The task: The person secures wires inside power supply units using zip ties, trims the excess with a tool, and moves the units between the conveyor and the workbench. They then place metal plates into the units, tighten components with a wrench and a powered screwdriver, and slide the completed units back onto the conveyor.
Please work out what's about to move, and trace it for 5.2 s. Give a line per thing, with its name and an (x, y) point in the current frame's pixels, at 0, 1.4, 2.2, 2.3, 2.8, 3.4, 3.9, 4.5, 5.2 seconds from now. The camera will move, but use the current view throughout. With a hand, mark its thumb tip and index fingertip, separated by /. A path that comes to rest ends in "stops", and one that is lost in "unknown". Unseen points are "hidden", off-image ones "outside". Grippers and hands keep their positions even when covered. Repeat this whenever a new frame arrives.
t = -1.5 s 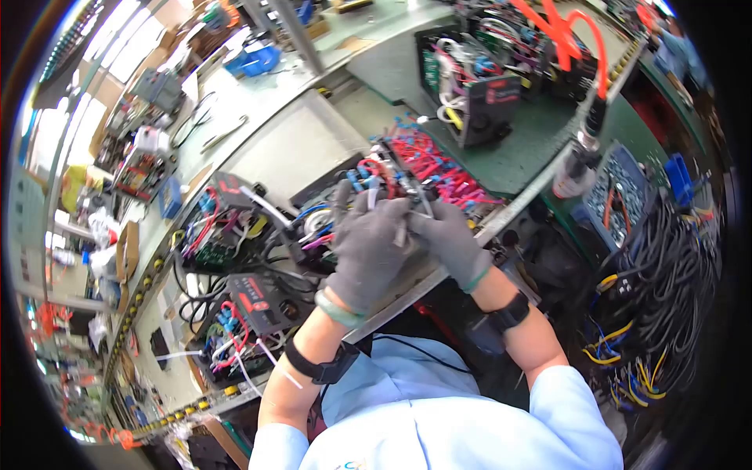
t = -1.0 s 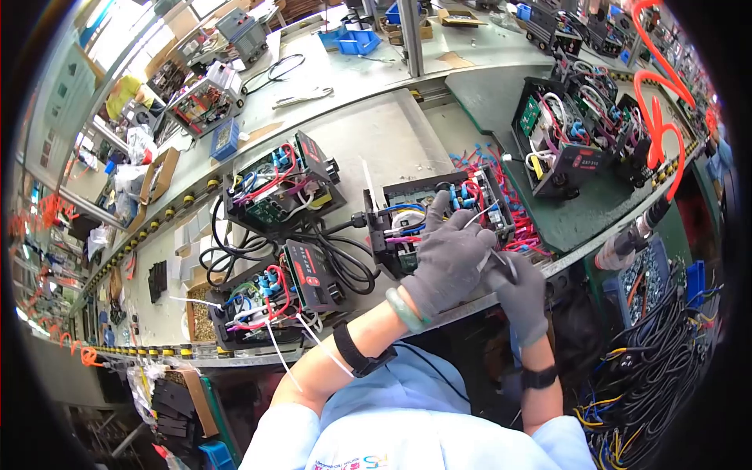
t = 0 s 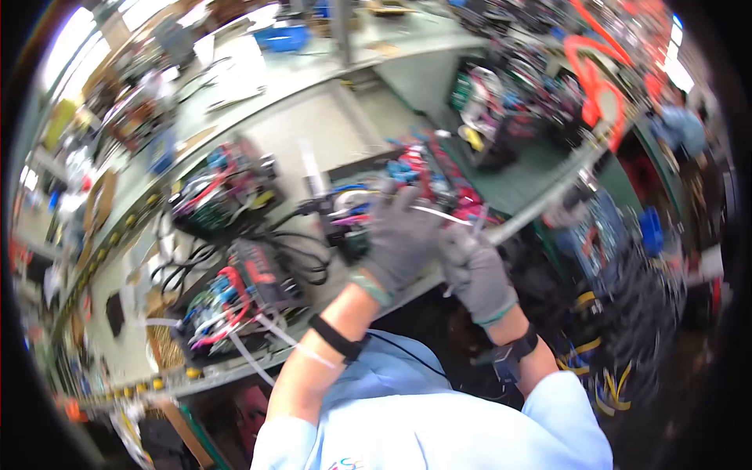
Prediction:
black power supply unit with cord: (382, 209) (368, 211) (368, 211) (368, 211) (368, 211) (386, 185) (363, 166) (367, 155) (367, 155)
black power supply unit with cord: (223, 192) (223, 192) (223, 192) (223, 192) (223, 192) (217, 182) (222, 183) (213, 177) (213, 177)
bunch of white zip ties: (479, 223) (504, 262) (382, 70) (415, 108) (230, 196) (236, 217) (268, 238) (257, 205) (237, 200)
left hand: (434, 227)/(435, 214) (374, 365)/(382, 356) (180, 340)/(184, 329) (179, 343)/(181, 329) (164, 265)/(152, 238) (199, 222)/(188, 199) (197, 219)/(199, 225) (202, 236)/(199, 241) (223, 209)/(230, 214)
right hand: (465, 228)/(459, 234) (513, 276)/(512, 274) (374, 144)/(359, 157) (404, 127)/(381, 140) (235, 218)/(239, 219) (246, 213)/(246, 206) (270, 244)/(278, 237) (256, 205)/(263, 200) (231, 210)/(234, 215)

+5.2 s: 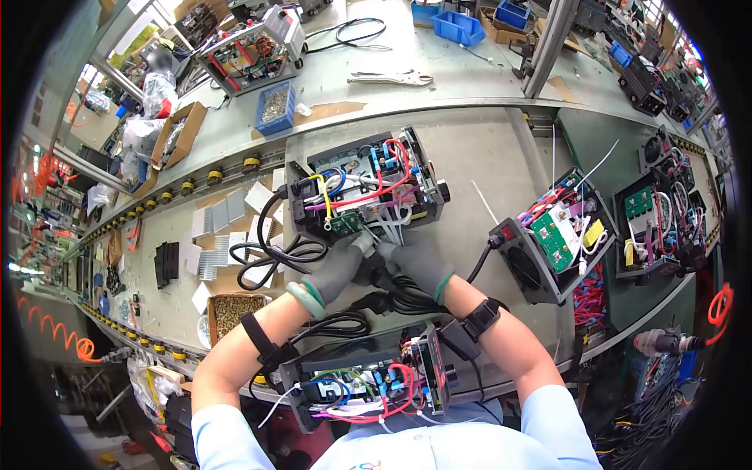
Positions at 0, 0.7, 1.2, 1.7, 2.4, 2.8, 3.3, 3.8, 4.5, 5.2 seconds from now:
black power supply unit with cord: (364, 186) (364, 186) (366, 187) (367, 186) (365, 184) (364, 185) (366, 184) (366, 185) (364, 186) (379, 179)
bunch of white zip ties: (391, 229) (376, 259) (376, 257) (416, 237) (403, 227) (407, 223) (395, 227) (388, 244) (400, 225) (453, 218)
left hand: (374, 238)/(375, 239) (372, 244)/(378, 251) (371, 235)/(375, 243) (372, 241)/(376, 240) (372, 242)/(374, 233) (372, 241)/(374, 232) (373, 243)/(374, 234) (375, 246)/(375, 237) (364, 257)/(384, 228) (398, 198)/(408, 181)
right hand: (383, 241)/(379, 244) (393, 251)/(394, 240) (396, 248)/(389, 240) (397, 259)/(398, 253) (380, 243)/(380, 242) (384, 240)/(385, 242) (384, 240)/(390, 239) (380, 253)/(387, 257) (396, 238)/(397, 235) (437, 235)/(427, 227)

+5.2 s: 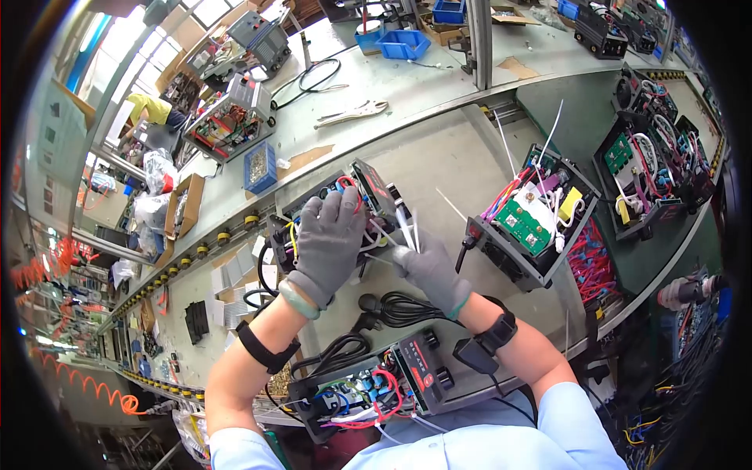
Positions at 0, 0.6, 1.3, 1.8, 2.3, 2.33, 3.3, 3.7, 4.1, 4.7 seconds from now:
left hand: (355, 227)/(359, 210) (366, 222)/(363, 208) (362, 227)/(360, 213) (363, 226)/(360, 214) (370, 226)/(357, 212) (372, 225)/(358, 212) (372, 224)/(365, 214) (370, 227)/(361, 214) (364, 231)/(359, 218) (375, 230)/(373, 223)
right hand: (396, 250)/(388, 245) (389, 251)/(389, 252) (380, 229)/(376, 230) (387, 247)/(383, 242) (369, 225)/(366, 219) (370, 226)/(367, 219) (375, 233)/(369, 229) (373, 226)/(370, 219) (370, 229)/(368, 221) (395, 242)/(387, 237)

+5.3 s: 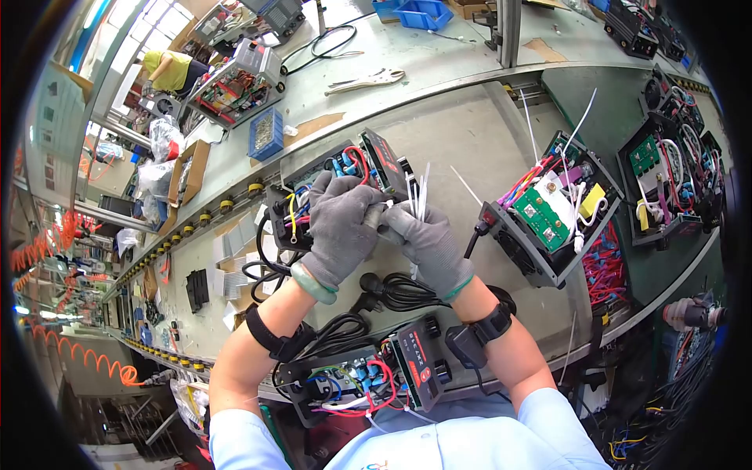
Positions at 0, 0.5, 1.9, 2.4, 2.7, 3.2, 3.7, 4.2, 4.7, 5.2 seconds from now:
black power supply unit with cord: (341, 190) (335, 193) (331, 198) (326, 198) (325, 201) (325, 200) (326, 200) (326, 201) (337, 197) (365, 195)
bunch of white zip ties: (419, 196) (411, 209) (387, 205) (375, 209) (361, 181) (355, 179) (343, 180) (342, 185) (337, 207) (332, 231)
left hand: (380, 205)/(381, 198) (378, 211)/(382, 206) (331, 207)/(327, 202) (329, 206)/(325, 199) (329, 194)/(327, 190) (336, 203)/(329, 196) (331, 207)/(330, 198) stops
right hand: (392, 210)/(386, 218) (393, 211)/(385, 216) (371, 224)/(366, 222) (358, 230)/(348, 224) (343, 204)/(335, 204) (336, 206)/(332, 212) (339, 203)/(339, 217) (328, 206)/(331, 219) (335, 213)/(334, 202) (346, 254)/(349, 248)

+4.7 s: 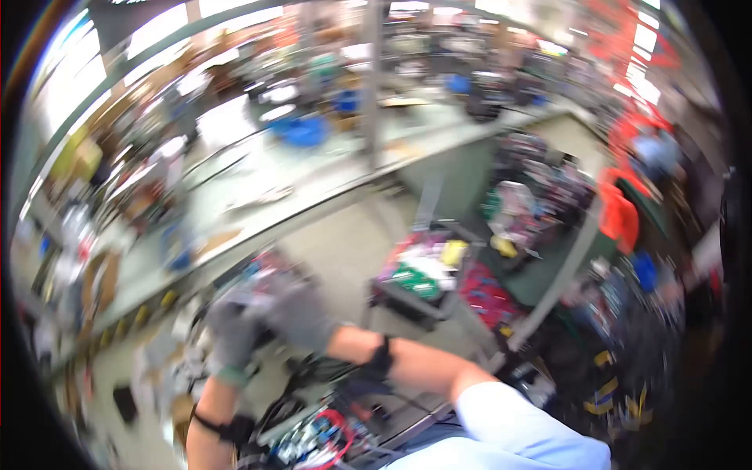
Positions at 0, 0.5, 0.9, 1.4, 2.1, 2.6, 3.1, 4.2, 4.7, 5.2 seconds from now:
black power supply unit with cord: (259, 294) (272, 289) (303, 297) (299, 307) (261, 298) (267, 302) (261, 309) stops
bunch of white zip ties: (264, 297) (265, 314) (277, 298) (247, 314) (226, 307) (210, 346) (210, 336) (201, 332) (200, 312) (218, 296)
left hand: (254, 305)/(254, 300) (253, 305)/(252, 297) (271, 327)/(277, 299) (215, 325)/(227, 340) (197, 322)/(205, 326) (199, 307)/(214, 325) (204, 312)/(195, 309) (206, 326)/(203, 321) (206, 326)/(206, 324) (189, 323)/(187, 312)
right hand: (260, 306)/(257, 297) (278, 330)/(279, 327) (284, 323)/(288, 329) (261, 327)/(260, 328) (227, 319)/(216, 309) (229, 358)/(214, 354) (216, 328)/(201, 324) (209, 323)/(207, 320) (210, 314)/(210, 305) (218, 307)/(219, 299)

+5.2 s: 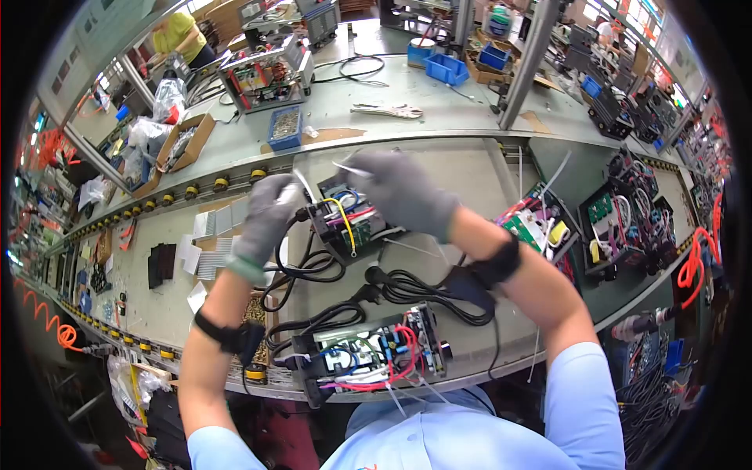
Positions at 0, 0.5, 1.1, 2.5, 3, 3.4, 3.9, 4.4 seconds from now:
black power supply unit with cord: (536, 229) (536, 229) (536, 229) (536, 229) (536, 229) (536, 229) (536, 229) (515, 244)
black power supply unit with cord: (358, 215) (358, 215) (358, 215) (358, 215) (358, 215) (358, 215) (358, 215) (342, 216)
black power supply unit with cord: (370, 352) (370, 352) (370, 352) (370, 352) (370, 352) (366, 346) (357, 335) (317, 321)
bunch of white zip ties: (353, 170) (606, 346) (603, 399) hidden hidden hidden hidden hidden
large grey conveyor tray: (429, 261) (429, 261) (429, 261) (429, 261) (429, 261) (429, 261) (416, 264) (389, 255)
left hand: (293, 192)/(295, 181) (310, 363)/(299, 328) (387, 391)/(375, 350) (290, 304)/(286, 280) (283, 399)/(258, 360) (362, 421)/(317, 345) (345, 393)/(294, 346) (303, 378)/(256, 330)
right hand: (350, 179)/(349, 174) (603, 352)/(601, 345) (576, 390)/(576, 389) (599, 362)/(601, 362) (522, 332)/(515, 317) (524, 327)/(526, 321) (535, 331)/(547, 317) (515, 332)/(526, 329)

